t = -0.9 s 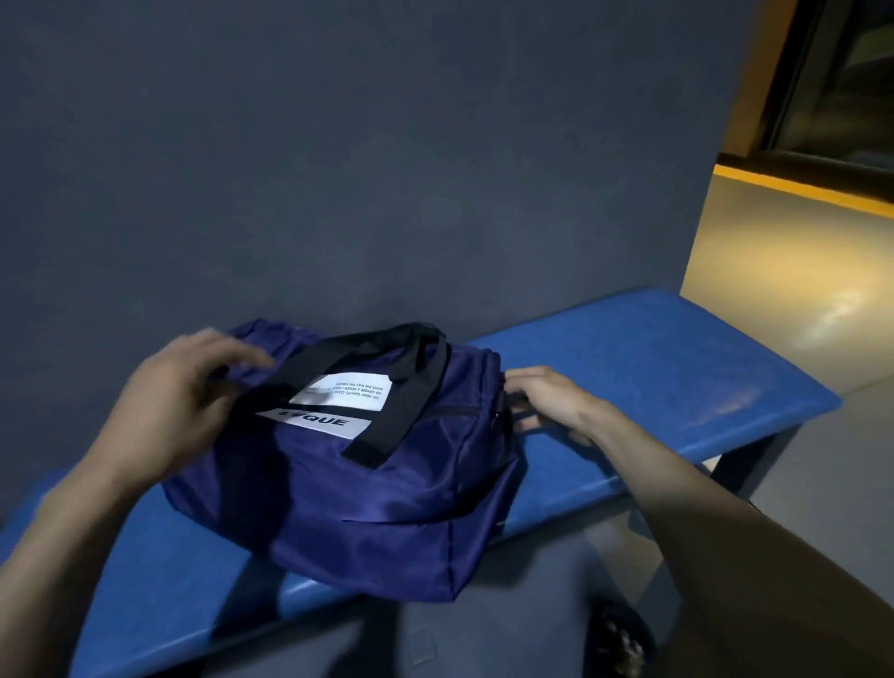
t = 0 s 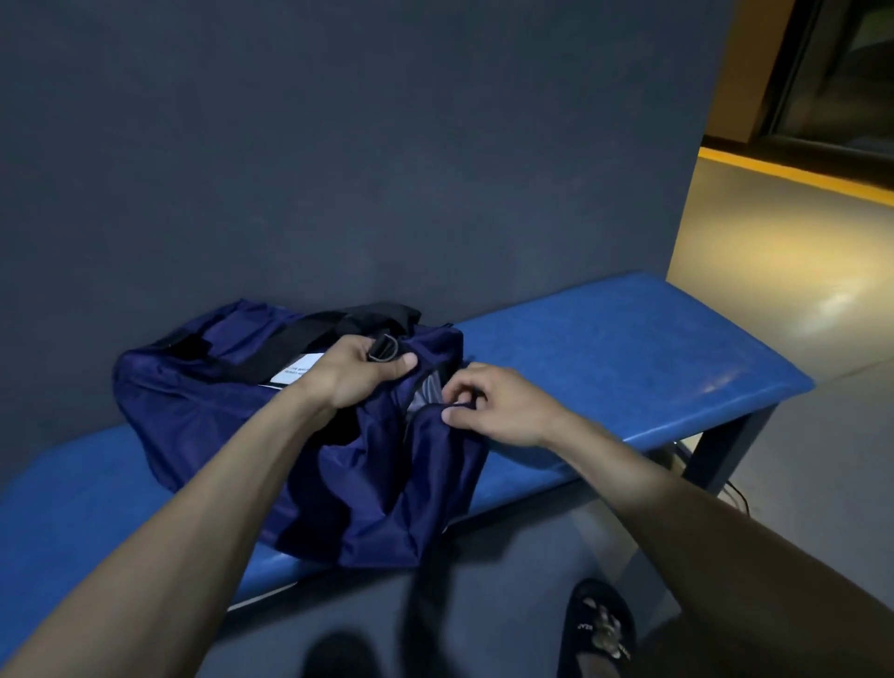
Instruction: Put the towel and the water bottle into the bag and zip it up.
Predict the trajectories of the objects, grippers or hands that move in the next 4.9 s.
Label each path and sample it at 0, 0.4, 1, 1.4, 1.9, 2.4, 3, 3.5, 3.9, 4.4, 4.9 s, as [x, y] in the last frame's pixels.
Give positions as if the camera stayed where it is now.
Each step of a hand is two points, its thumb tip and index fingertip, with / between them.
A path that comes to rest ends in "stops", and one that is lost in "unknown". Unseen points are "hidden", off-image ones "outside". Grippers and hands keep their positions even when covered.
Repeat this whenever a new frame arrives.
navy duffel bag: [310, 426] [305, 430] [292, 436] [301, 431] [314, 435] [312, 405] [300, 419] [289, 422] [319, 421] [326, 425] [293, 440]
left hand: [415, 360]/[405, 375] [420, 348]/[413, 365] [389, 472]/[352, 459] [368, 462]/[329, 470] [196, 306]/[176, 298] [117, 354]/[115, 404] [194, 343]/[171, 371] [139, 334]/[138, 367] [157, 330]/[168, 373] [169, 402]/[166, 436] [130, 418]/[177, 385]
right hand: [444, 414]/[445, 402] [387, 475]/[399, 435] [402, 457]/[421, 454] [492, 356]/[504, 361] [418, 313]/[445, 331] [466, 283]/[453, 267] [357, 379]/[369, 349] [373, 390]/[337, 385] [425, 290]/[443, 312] [426, 319]/[430, 335] [396, 301]/[415, 266]

